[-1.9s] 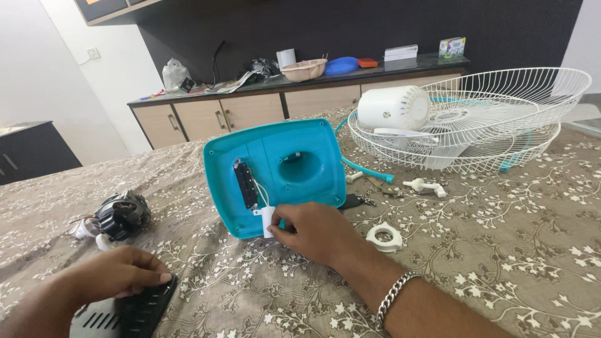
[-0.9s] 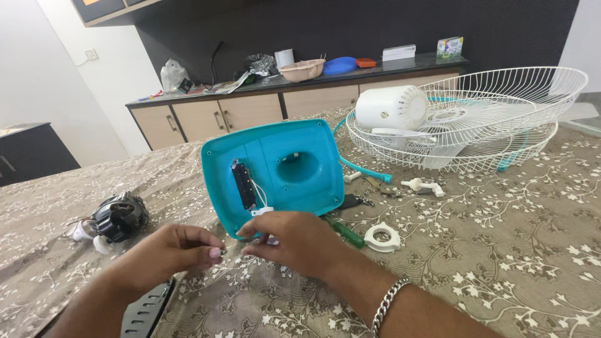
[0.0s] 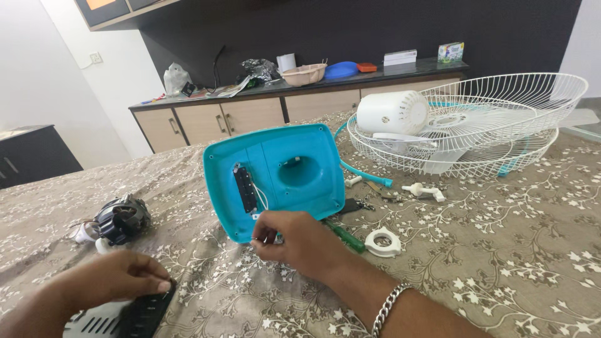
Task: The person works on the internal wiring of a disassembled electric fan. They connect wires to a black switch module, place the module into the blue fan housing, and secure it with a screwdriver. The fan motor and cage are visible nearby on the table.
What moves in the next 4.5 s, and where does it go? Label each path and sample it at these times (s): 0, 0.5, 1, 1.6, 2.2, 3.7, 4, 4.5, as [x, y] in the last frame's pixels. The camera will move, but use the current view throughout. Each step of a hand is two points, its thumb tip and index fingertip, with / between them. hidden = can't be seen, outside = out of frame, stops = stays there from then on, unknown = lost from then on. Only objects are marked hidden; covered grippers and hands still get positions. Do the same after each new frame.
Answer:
white cylindrical capacitor with wires: [269, 223] [269, 223] [271, 222] [286, 206] [297, 193] [289, 175] stops
left hand: [170, 285]/[164, 280] [246, 243]/[241, 222] [279, 235]/[253, 217] [289, 226]/[273, 213] [285, 215]/[282, 175] [284, 187]/[276, 167] [283, 191]/[277, 168] [280, 192]/[274, 171]
right hand: [256, 250]/[259, 240] [276, 209]/[276, 204] [289, 215]/[289, 204] [281, 209]/[288, 197] [297, 202]/[294, 183] [286, 169]/[287, 166] stops

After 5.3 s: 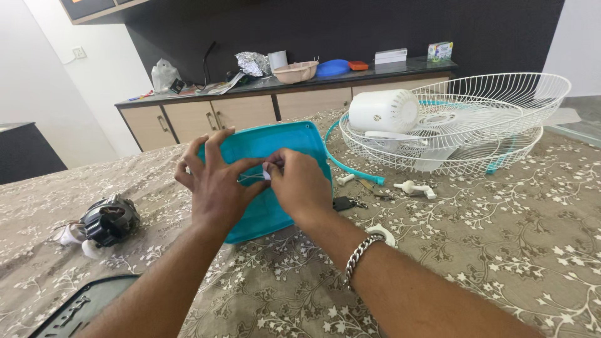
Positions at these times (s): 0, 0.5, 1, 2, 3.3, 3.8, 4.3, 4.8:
green-handled screwdriver: hidden hidden hidden hidden hidden [339, 233] [308, 183] [282, 162]
right hand: [266, 165]/[270, 166] [265, 165]/[271, 166] [265, 168]/[271, 163] [264, 164]/[276, 164] [263, 163]/[271, 164] [312, 206]/[331, 200] [313, 187]/[324, 192] [278, 172]/[279, 154]

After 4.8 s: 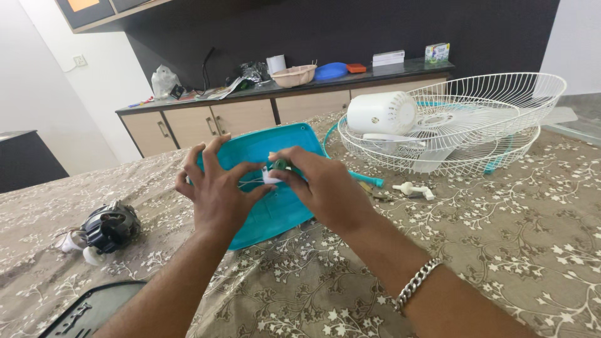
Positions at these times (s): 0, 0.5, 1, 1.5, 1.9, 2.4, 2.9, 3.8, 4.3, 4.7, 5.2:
green-handled screwdriver: [280, 166] [275, 183] hidden hidden hidden hidden hidden hidden hidden hidden hidden
left hand: [273, 194]/[258, 173] [268, 194]/[260, 173] [272, 193]/[257, 172] [267, 190]/[255, 169] [267, 193]/[251, 173] [258, 187]/[251, 161] [265, 193]/[257, 169] [255, 188]/[240, 155] [259, 190]/[238, 164] [260, 192]/[241, 165] [259, 188]/[249, 176]
right hand: [277, 177]/[278, 158] [272, 191]/[271, 175] [265, 181]/[260, 159] [264, 180]/[254, 157] [266, 188]/[239, 160] [254, 186]/[239, 154] [266, 177]/[245, 147] [259, 194]/[233, 166] [255, 185]/[224, 168] [250, 185]/[223, 163] [254, 190]/[232, 185]

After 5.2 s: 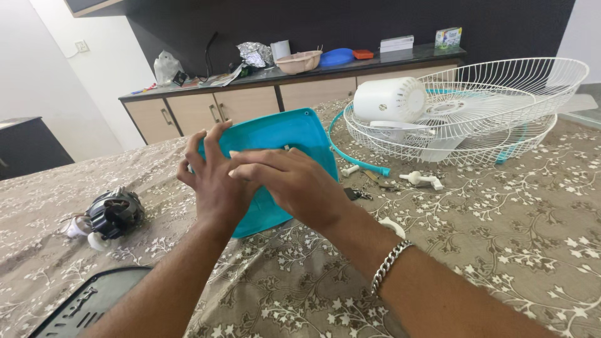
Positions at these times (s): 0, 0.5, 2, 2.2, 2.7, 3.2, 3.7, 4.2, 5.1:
green-handled screwdriver: hidden hidden [285, 164] [285, 166] [297, 151] [287, 152] [275, 153] [277, 153] [279, 148]
left hand: [262, 176]/[251, 164] [254, 170]/[261, 159] [271, 181]/[265, 159] [271, 183]/[264, 161] [276, 180]/[264, 159] [275, 180]/[263, 159] [270, 182]/[262, 159] [275, 183]/[263, 161] [275, 181]/[262, 163]
right hand: [256, 178]/[234, 172] [253, 181]/[225, 170] [275, 169]/[275, 155] [274, 169]/[276, 159] [274, 155]/[288, 153] [273, 154]/[285, 152] [262, 163]/[275, 154] [266, 156]/[276, 155] [263, 154]/[274, 159]

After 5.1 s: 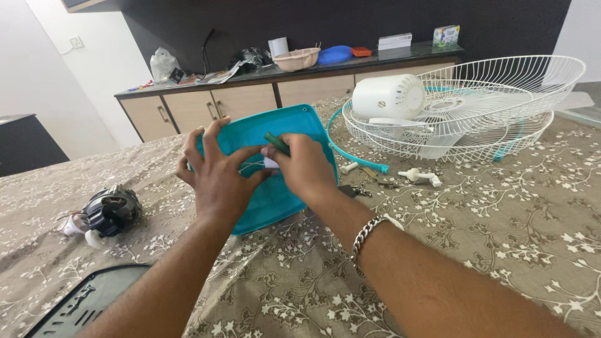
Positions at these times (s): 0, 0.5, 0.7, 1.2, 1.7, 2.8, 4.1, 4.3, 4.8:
green-handled screwdriver: [278, 144] [277, 140] [277, 144] [280, 140] [269, 149] [262, 157] [265, 153] [275, 144] [280, 137]
right hand: [262, 149]/[273, 155] [264, 149]/[272, 147] [266, 154]/[276, 152] [262, 148]/[275, 149] [267, 155]/[272, 147] [262, 165]/[273, 153] [270, 160]/[278, 152] [263, 150]/[275, 149] [263, 149]/[275, 148]

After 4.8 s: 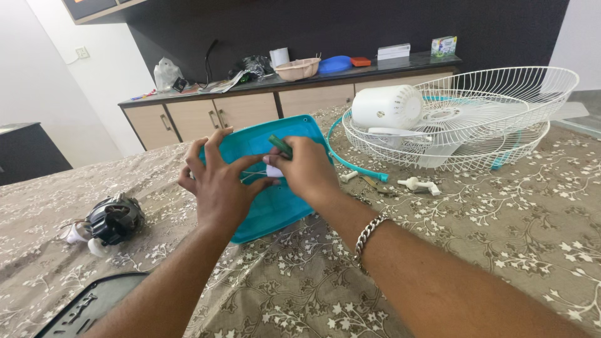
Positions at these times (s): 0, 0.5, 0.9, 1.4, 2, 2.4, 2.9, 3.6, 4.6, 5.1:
green-handled screwdriver: [281, 146] [279, 150] [310, 130] [291, 166] [280, 160] [281, 155] [281, 147] hidden hidden hidden
left hand: [276, 189]/[263, 166] [275, 186]/[263, 163] [278, 188]/[264, 165] [276, 186]/[264, 164] [276, 188]/[263, 165] [274, 188]/[263, 165] [274, 188]/[263, 164] [269, 185]/[260, 165] [261, 174]/[254, 155] [263, 183]/[251, 156]
right hand: [265, 158]/[276, 157] [264, 159]/[278, 152] [301, 124]/[304, 129] [273, 168]/[273, 155] [272, 165]/[277, 157] [273, 161]/[280, 153] [271, 157]/[280, 149] [261, 158]/[252, 129] [259, 174]/[242, 143] [261, 181]/[240, 162]

